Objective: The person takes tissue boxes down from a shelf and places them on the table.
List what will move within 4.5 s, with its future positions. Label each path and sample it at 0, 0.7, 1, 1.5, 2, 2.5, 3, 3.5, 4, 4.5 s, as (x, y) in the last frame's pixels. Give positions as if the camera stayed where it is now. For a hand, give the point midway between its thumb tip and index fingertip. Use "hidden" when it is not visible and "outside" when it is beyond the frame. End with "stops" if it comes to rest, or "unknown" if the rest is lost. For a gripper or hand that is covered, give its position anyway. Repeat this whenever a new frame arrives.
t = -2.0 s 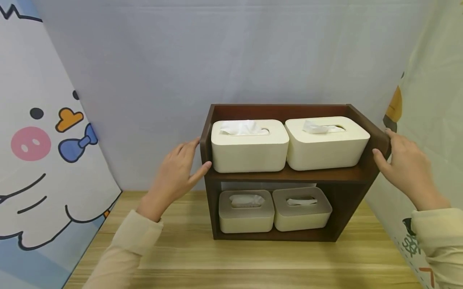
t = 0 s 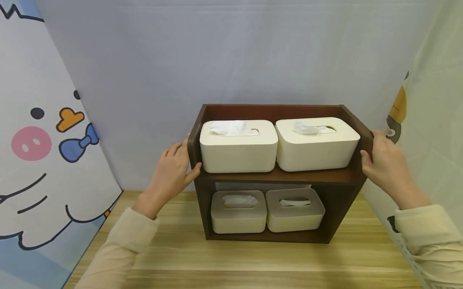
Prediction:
brown wooden shelf: (277, 173) (258, 172) (252, 172) stops
cream tissue box: (239, 145) (239, 145) (239, 145) (239, 145) (239, 145) (239, 145) (239, 145) (239, 145) (239, 145) (217, 146)
left hand: (195, 149) (178, 150) (171, 150) (171, 151) (172, 151) (172, 143) (187, 129) (206, 126) (219, 129) (222, 133)
right hand: (357, 141) (338, 141) (331, 140) (330, 139) (329, 137) (327, 132) stops

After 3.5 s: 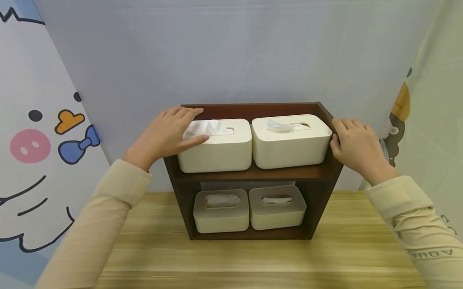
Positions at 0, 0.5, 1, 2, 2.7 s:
cream tissue box: (213, 144) (213, 144) (214, 145) (214, 145) (214, 129)
left hand: (204, 125) (218, 129) (221, 132) (222, 137) (222, 124)

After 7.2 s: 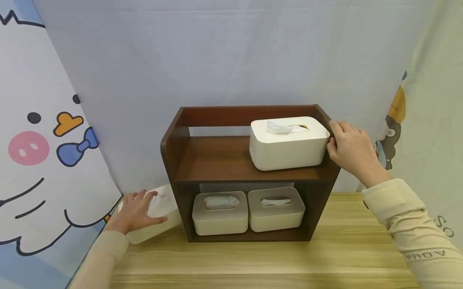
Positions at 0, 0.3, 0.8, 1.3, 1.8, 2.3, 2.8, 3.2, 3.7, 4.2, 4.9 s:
cream tissue box: (150, 214) (152, 220) (153, 225) (154, 226) (152, 226) (151, 222) (152, 216) stops
left hand: (164, 202) (164, 208) (166, 214) (167, 216) (164, 217) (160, 215) (159, 213) (159, 208) (150, 187) (151, 157) (160, 117)

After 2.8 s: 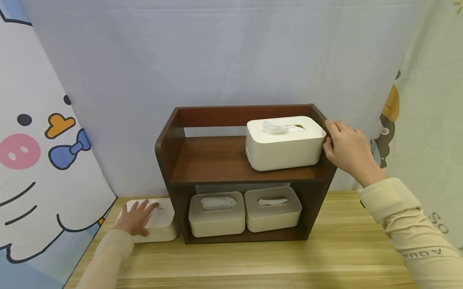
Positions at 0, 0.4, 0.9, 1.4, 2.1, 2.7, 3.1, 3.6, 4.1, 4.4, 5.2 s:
left hand: (155, 215) (155, 210) (146, 189) (146, 159) (155, 118) (194, 114) (228, 123) (265, 127) (275, 136) stops

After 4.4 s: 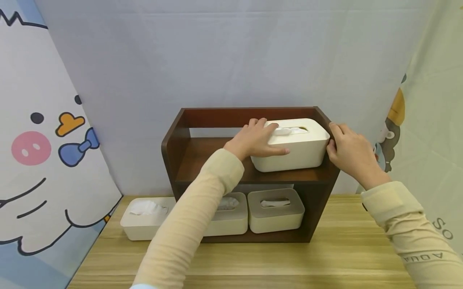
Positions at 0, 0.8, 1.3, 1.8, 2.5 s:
cream tissue box: (289, 144) (285, 147) (285, 147) (280, 147) (265, 139)
left hand: (278, 139) (277, 141) (279, 141) (275, 141) (261, 133)

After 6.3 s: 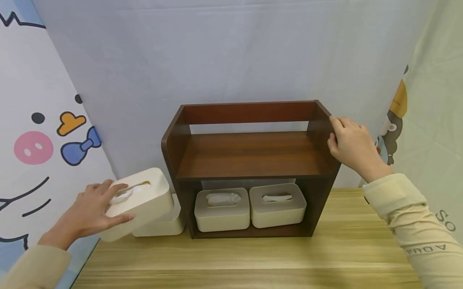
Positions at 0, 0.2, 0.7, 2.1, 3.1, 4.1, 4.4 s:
cream tissue box: (132, 205) (138, 213) (142, 234) (143, 256) stops
left hand: (134, 197) (138, 206) (146, 224) (147, 248) (145, 248) (187, 235) (205, 232)

